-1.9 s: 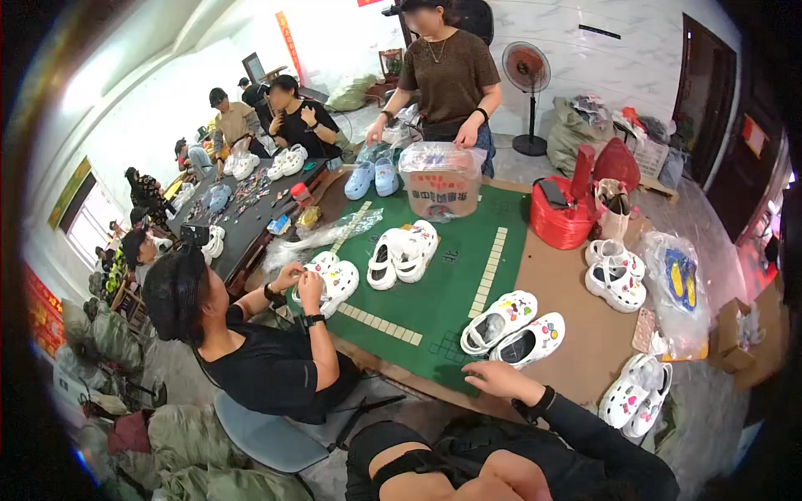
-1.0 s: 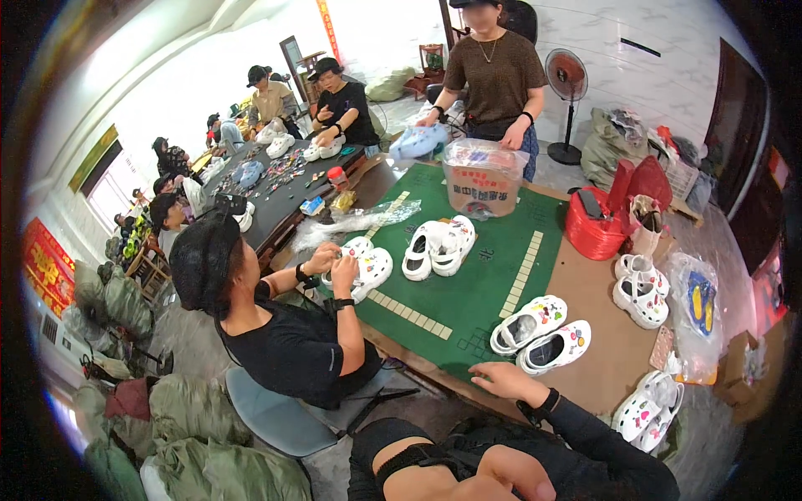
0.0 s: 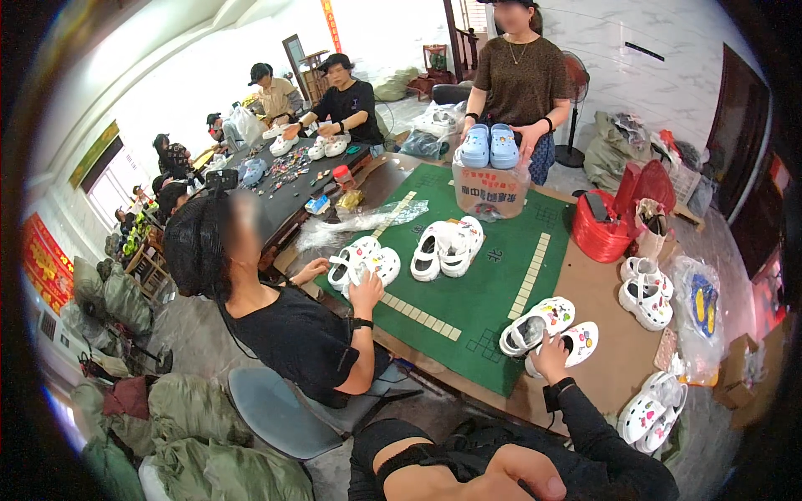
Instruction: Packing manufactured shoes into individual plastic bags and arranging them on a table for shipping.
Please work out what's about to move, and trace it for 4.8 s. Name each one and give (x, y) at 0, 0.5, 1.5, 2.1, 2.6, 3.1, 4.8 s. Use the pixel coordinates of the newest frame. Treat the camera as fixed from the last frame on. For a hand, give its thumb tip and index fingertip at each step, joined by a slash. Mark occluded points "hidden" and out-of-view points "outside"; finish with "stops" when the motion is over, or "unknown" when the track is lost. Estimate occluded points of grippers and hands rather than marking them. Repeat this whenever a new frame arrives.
white clog with charms: (536, 326) (536, 326) (536, 326) (536, 330) (533, 336) (531, 342) (541, 348)
clear plastic bag: (531, 331) (531, 330) (530, 332) (529, 337) (529, 347) (529, 355) (540, 358)
right hand: (532, 355)/(547, 332) (525, 351)/(539, 325) (521, 354)/(527, 345) (525, 356)/(527, 351) (528, 377)/(535, 362) (530, 380)/(535, 371) (449, 339)/(447, 327)

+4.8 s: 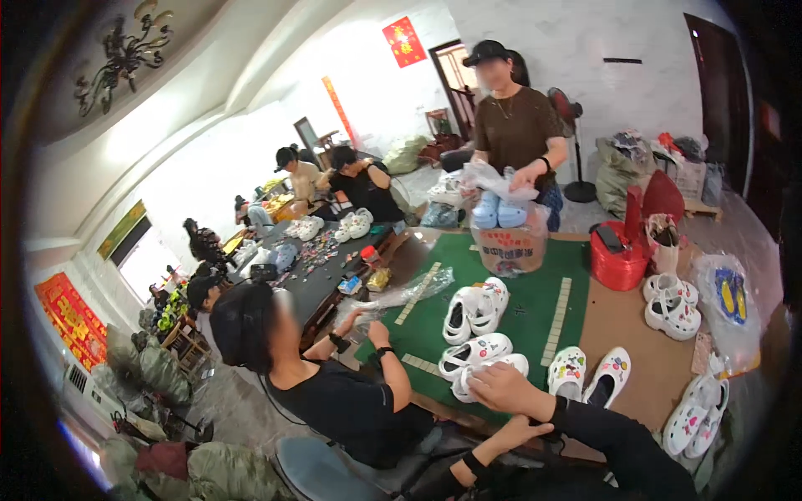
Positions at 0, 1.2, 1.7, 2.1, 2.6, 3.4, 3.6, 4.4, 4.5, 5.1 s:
clear plastic bag: (566, 392) (561, 392) (564, 393) (572, 351) (539, 384) (570, 364) (567, 362) (537, 349) (536, 351) (530, 357)
left hand: (550, 426)/(548, 414) (525, 431)/(525, 426) (499, 440)/(499, 435) (512, 423)/(512, 416) (535, 392)/(531, 385) (509, 367)/(507, 373) (509, 367)/(505, 366) (496, 373)/(483, 345) (496, 375)/(485, 350) (500, 382)/(488, 360)
right hand: (476, 390)/(473, 379) (567, 393)/(569, 396) (564, 390)/(568, 388) (587, 361)/(589, 355) (559, 378)/(558, 378) (613, 353)/(609, 359) (617, 351)/(611, 356) (595, 350)/(578, 350) (591, 351)/(574, 350) (579, 337)/(571, 339)

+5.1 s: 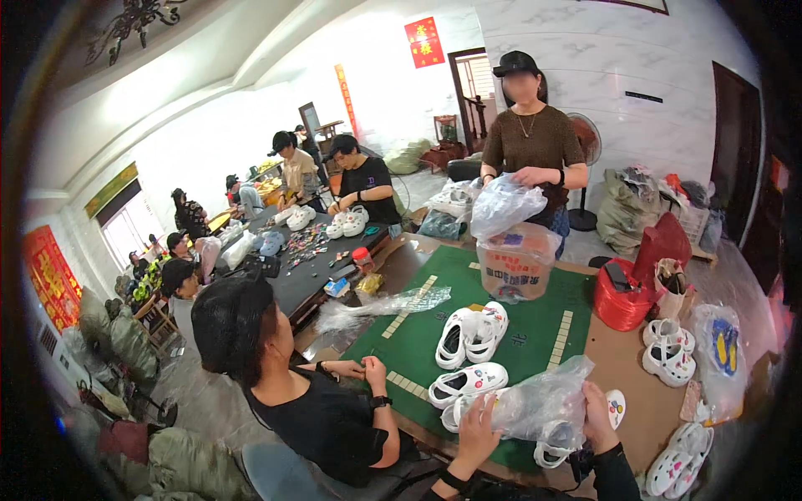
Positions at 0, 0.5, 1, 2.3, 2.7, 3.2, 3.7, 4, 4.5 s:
white clog with charms: (558, 438) (558, 438) (558, 438) (558, 438) (558, 438) (558, 438) (558, 438) (576, 420) (618, 420)
white clog with charms: (609, 413) (609, 413) (609, 413) (609, 413) (605, 425) (603, 422) (598, 420) (603, 420) (631, 423)
clear plastic bag: (543, 403) (538, 420) (532, 414) (559, 391) (526, 385) (522, 406) (510, 412) (510, 423) (534, 420)
left hand: (501, 421)/(492, 398) (497, 431)/(497, 429) (494, 408)/(485, 415) (516, 407)/(520, 404) (473, 382)/(477, 378) (473, 398)/(474, 399) (466, 402)/(467, 407) (461, 417)/(465, 419) (505, 404)/(499, 409)
right hand: (589, 384)/(580, 385) (553, 421)/(554, 392) (579, 370)/(573, 374) (560, 440)/(552, 439) (575, 441)/(583, 437) (566, 433)/(585, 430) (563, 432)/(583, 429) (570, 428)/(588, 427) (614, 427)/(616, 434)

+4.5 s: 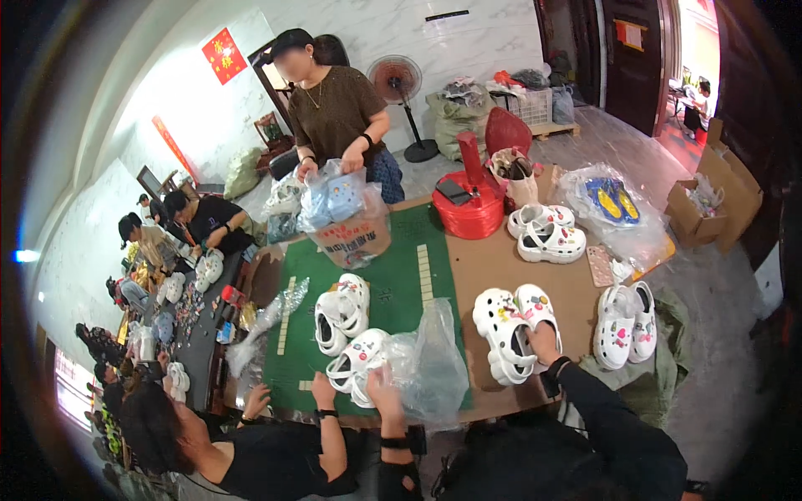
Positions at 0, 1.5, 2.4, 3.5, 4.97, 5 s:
white clog with charms: (503, 334) (508, 381) (473, 377) (490, 348) (456, 349) (456, 349)
white clog with charms: (539, 321) (528, 347) (511, 352) (532, 336) (491, 335) (491, 335)
clear plastic bag: (427, 366) (475, 308) (470, 329) (502, 336) (482, 350) (482, 350)
left hand: (388, 365)/(389, 371) (457, 346)/(467, 330) (497, 369)/(507, 355) (469, 395)/(479, 383) (466, 417)/(457, 408) (466, 416)/(457, 409)
right hand: (527, 330)/(535, 334) (531, 367)/(534, 363) (500, 380)/(508, 379) (522, 354)/(526, 357) unknown

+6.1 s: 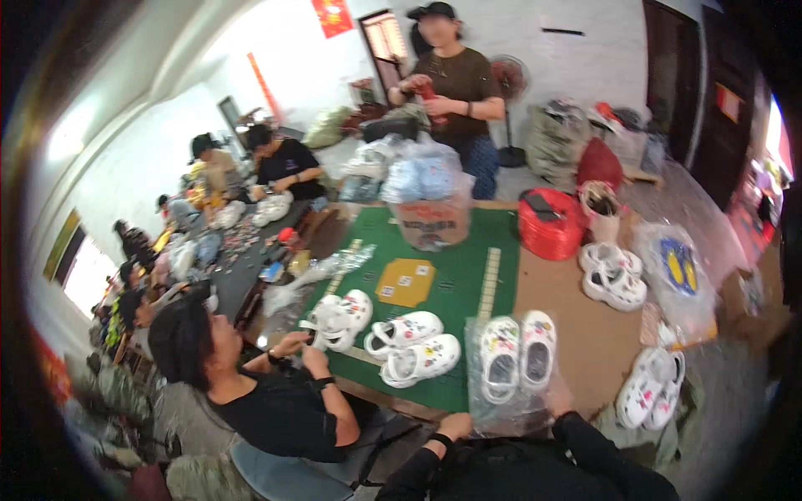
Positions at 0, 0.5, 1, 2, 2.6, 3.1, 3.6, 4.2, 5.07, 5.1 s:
white clog with charms: (500, 357) (500, 357) (500, 357) (500, 357) (500, 357) (503, 363) (506, 366) (512, 383) stops
white clog with charms: (538, 351) (538, 351) (538, 351) (538, 351) (538, 351) (540, 363) (543, 360) (550, 376) stops
left hand: (469, 426)/(467, 425) (469, 431)/(466, 431) (458, 423)/(452, 422) (444, 420)/(459, 408) (454, 419)/(457, 411) (460, 421)/(465, 409) (478, 409)/(481, 406) (484, 405)/(483, 412) (482, 410)/(473, 416) (482, 411)/(473, 416)
right hand: (539, 392)/(553, 366) (539, 396)/(553, 387) (488, 422)/(488, 400) (549, 432)/(548, 425) (549, 430)/(547, 425) (546, 407)/(549, 407) (563, 392)/(563, 396) (560, 398)/(564, 398) (517, 400)/(538, 395) (517, 399)/(538, 395)

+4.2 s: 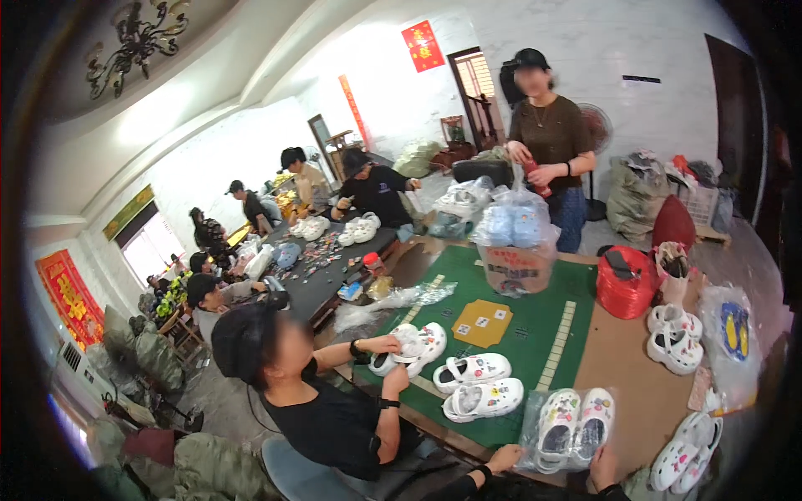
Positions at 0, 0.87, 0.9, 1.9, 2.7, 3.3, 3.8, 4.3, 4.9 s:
white clog with charms: (556, 430) (557, 427) (557, 425) (553, 427) outside outside outside outside outside
white clog with charms: (593, 426) (592, 423) (593, 422) (588, 432) outside hidden outside outside outside
clear plastic bag: (566, 432) (560, 433) (561, 432) (555, 429) outside outside outside outside outside
left hand: (525, 448)/(521, 455) (522, 453)/(511, 458) (522, 453)/(511, 458) (516, 460)/(505, 464) outside outside outside outside outside
right hand: (598, 448)/(601, 449) (558, 446)/(578, 444) (558, 445)/(578, 443) (563, 442)/(567, 447) outside unknown

